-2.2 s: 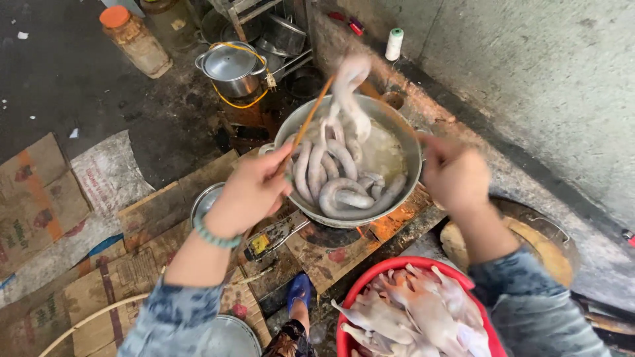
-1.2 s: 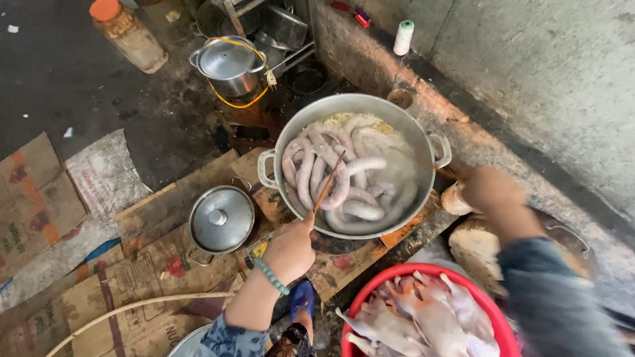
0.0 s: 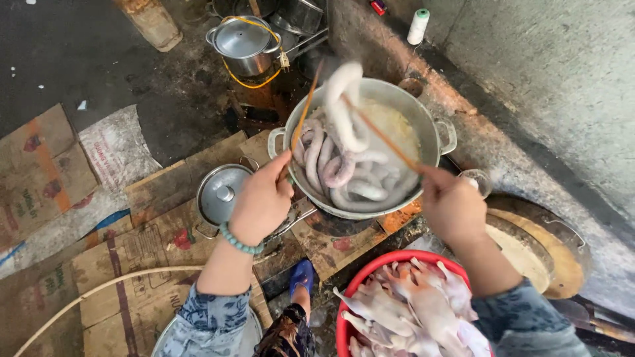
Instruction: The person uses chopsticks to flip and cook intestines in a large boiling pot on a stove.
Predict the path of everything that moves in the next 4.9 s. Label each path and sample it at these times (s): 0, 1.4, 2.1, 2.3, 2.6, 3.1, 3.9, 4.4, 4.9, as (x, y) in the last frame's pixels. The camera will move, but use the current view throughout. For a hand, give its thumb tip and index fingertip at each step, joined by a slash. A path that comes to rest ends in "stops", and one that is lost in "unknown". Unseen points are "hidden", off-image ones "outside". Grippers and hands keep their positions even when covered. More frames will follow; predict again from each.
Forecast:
long wooden chopstick: (303, 117) (300, 178) (311, 165) (307, 167) (305, 168) (301, 173) (297, 180) (295, 183) (288, 175)
long wooden chopstick: (395, 149) (373, 178) (422, 200) (418, 195) (399, 191) (373, 205) (379, 192) (393, 172) (397, 169)
pale coiled intestines: (344, 144) (352, 152) (356, 155) (354, 152) (353, 148) (355, 149) (355, 151) (361, 149) (363, 139)
left hand: (284, 185)/(288, 154) (276, 225)/(282, 198) (293, 198)/(297, 186) (284, 204)/(289, 189) (282, 206)/(287, 190) (275, 213)/(284, 191) (268, 220)/(279, 196) (263, 228)/(275, 199) (256, 219)/(268, 193)
right hand: (426, 182)/(421, 170) (363, 187)/(356, 185) (421, 197)/(415, 194) (421, 191)/(412, 186) (400, 181)/(397, 175) (376, 198)/(368, 200) (379, 190)/(377, 196) (390, 185)/(388, 189) (394, 186)/(391, 187)

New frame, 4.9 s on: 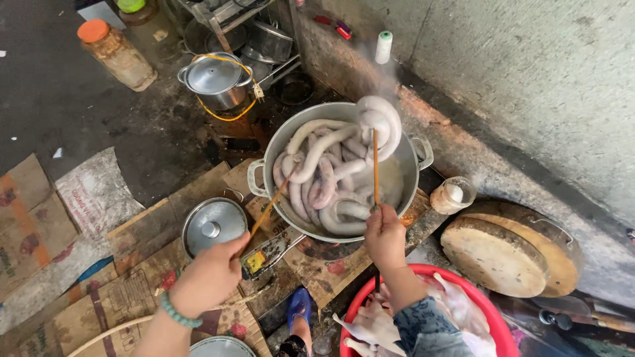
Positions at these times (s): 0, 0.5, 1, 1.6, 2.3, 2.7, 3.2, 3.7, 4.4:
long wooden chopstick: (266, 212) (306, 186) (308, 174) (257, 239) (266, 243) (315, 226) (314, 233) (334, 212) (357, 219)
long wooden chopstick: (376, 193) (390, 187) (416, 146) (317, 235) (453, 191) (420, 190) (405, 197) (419, 188) (407, 192)
pale coiled intestines: (339, 167) (343, 162) (362, 159) (322, 186) (321, 195) (324, 189) (329, 189) (325, 182) (327, 178)
left hand: (236, 264)/(247, 233) (276, 233)/(292, 204) (278, 233)/(296, 197) (250, 285)/(249, 250) (236, 316)/(245, 280) (301, 270)/(303, 249) (290, 276)/(297, 249) (322, 246)/(320, 226) (348, 245)/(344, 244)
right hand: (375, 211)/(373, 212) (388, 207)/(381, 207) (417, 181)/(410, 190) (339, 272)/(341, 261) (469, 209)/(460, 200) (422, 189)/(423, 185) (416, 213)/(409, 197) (416, 187)/(418, 183) (417, 198)/(421, 192)

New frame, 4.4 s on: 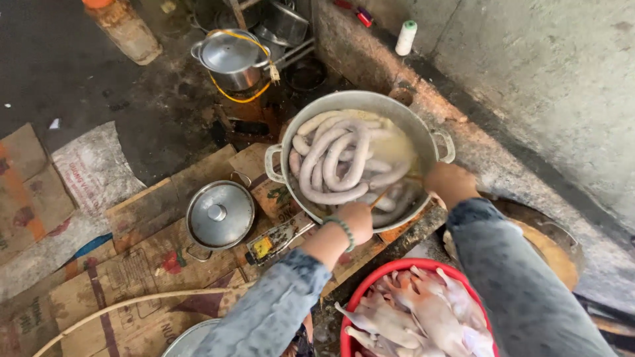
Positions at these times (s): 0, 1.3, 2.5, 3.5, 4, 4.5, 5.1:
long wooden chopstick: (373, 203) (366, 180) (366, 171) (362, 182) (363, 147) (300, 176) (287, 251)
long wooden chopstick: (422, 179) (396, 211) (398, 196) (416, 203) (421, 178) (352, 189) (421, 238)
pale coiled intestines: (342, 161) (344, 164) (360, 159) (366, 151) (381, 135) (349, 158) (344, 174)
left hand: (362, 228)/(358, 227) (351, 215)/(352, 208) (359, 196)/(351, 199) (344, 221)/(355, 212) (342, 192)/(354, 169) (291, 219)/(298, 197) (270, 287)/(281, 277)
right hand: (432, 186)/(435, 180) (394, 188)/(391, 191) (397, 204)/(394, 208) (416, 229)/(412, 224) (426, 211)/(423, 202) (362, 220)/(362, 215) (444, 250)/(434, 241)

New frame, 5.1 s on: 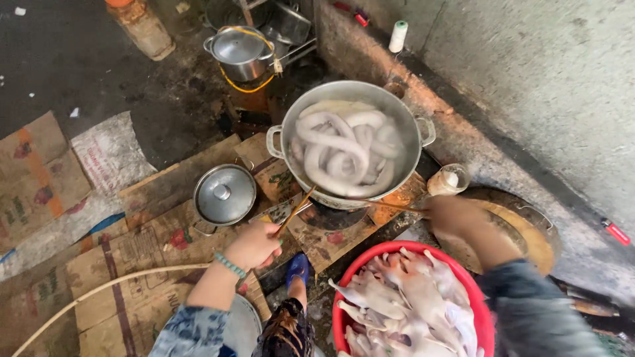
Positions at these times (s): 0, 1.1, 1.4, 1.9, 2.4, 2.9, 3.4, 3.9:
long wooden chopstick: (292, 215) (319, 198) (310, 196) (331, 200) (292, 207) (307, 191) (320, 177) (289, 188)
long wooden chopstick: (412, 209) (425, 153) (435, 152) (403, 164) (435, 129) (389, 128) (416, 151) (340, 134)
pale coiled intestines: (343, 149) (333, 148) (339, 147) (338, 150) (333, 148) (331, 152) (333, 155) (330, 162)
left hand: (277, 245)/(286, 239) (318, 232)/(314, 230) (309, 230)/(304, 227) (326, 236)/(323, 233) (277, 247)/(280, 238) (301, 210)/(300, 200) (316, 208)/(314, 197) (302, 232)/(290, 219)
right hand: (431, 219)/(423, 213) (419, 156)/(421, 155) (422, 160)/(425, 158) (406, 158)/(412, 157) (444, 128)/(458, 132) (406, 131)/(404, 130) (423, 164)/(438, 156) (360, 150)/(344, 139)

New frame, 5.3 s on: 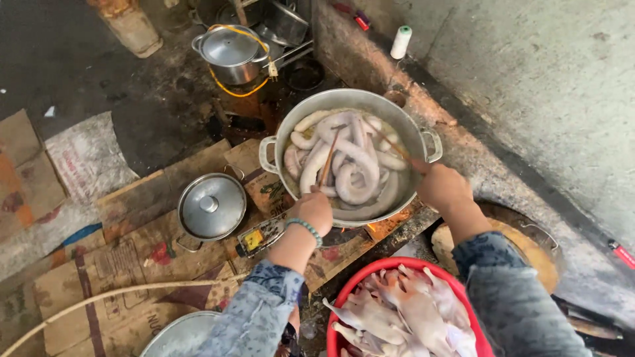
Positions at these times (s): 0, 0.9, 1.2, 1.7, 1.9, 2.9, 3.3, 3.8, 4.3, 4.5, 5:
long wooden chopstick: (326, 167) (296, 179) (291, 199) (296, 201) (298, 210) (287, 219) (304, 210) (294, 182) stops
long wooden chopstick: (405, 155) (401, 167) (417, 184) (435, 172) (448, 177) (389, 201) (431, 180) (435, 183) (493, 127) (467, 130) (502, 157)
pale coiled intestines: (344, 162) (345, 162) (342, 163) (348, 161) (349, 165) (347, 176) (343, 182) (361, 176) (361, 170) stops
left hand: (317, 201)/(309, 185) (289, 217)/(285, 212) (284, 238)/(278, 220) (286, 247)/(281, 239) (287, 253)/(282, 241) (288, 271)/(282, 249) (311, 274)/(306, 253) (295, 251)/(294, 231) (296, 246)/(295, 227) (296, 243)/(294, 224) (292, 243)/(291, 225)
right hand: (427, 182)/(415, 163) (422, 194)/(407, 173) (433, 212)/(416, 185) (461, 199)/(449, 181) (478, 208)/(458, 181) (407, 201)/(397, 196) (452, 178)/(456, 171) (450, 179)/(455, 174) (512, 135)/(519, 140) (490, 136)/(501, 138) (517, 161)/(537, 169)

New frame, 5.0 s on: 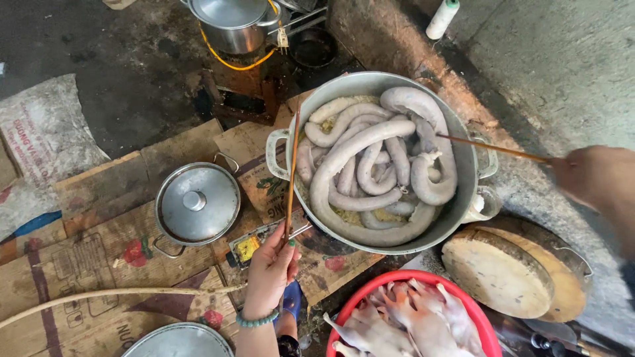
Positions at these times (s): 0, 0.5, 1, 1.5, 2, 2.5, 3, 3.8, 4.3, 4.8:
long wooden chopstick: (293, 174) (311, 173) (330, 183) (283, 165) (319, 173) (318, 169) (338, 177) (289, 170) (258, 181) (264, 176)
long wooden chopstick: (531, 157) (511, 169) (484, 167) (450, 183) (434, 168) (441, 129) (540, 161) (435, 172) (429, 195) (423, 189)
left hand: (290, 246)/(288, 224) (302, 247)/(302, 225) (315, 252)/(316, 226) (294, 238)/(291, 215) (309, 245)/(310, 220) (312, 241)/(312, 220) (326, 245)/(326, 222) (304, 242)/(301, 222) (285, 247)/(281, 230) (288, 243)/(285, 226)
right hand: (549, 162)/(569, 174) (534, 177)/(545, 178) (513, 192)/(510, 200) (462, 191)/(462, 196) (449, 173)/(450, 170) (441, 135)/(425, 126) (572, 165)/(546, 152) (457, 193)/(445, 180) (446, 211)/(434, 196) (449, 208)/(434, 191)

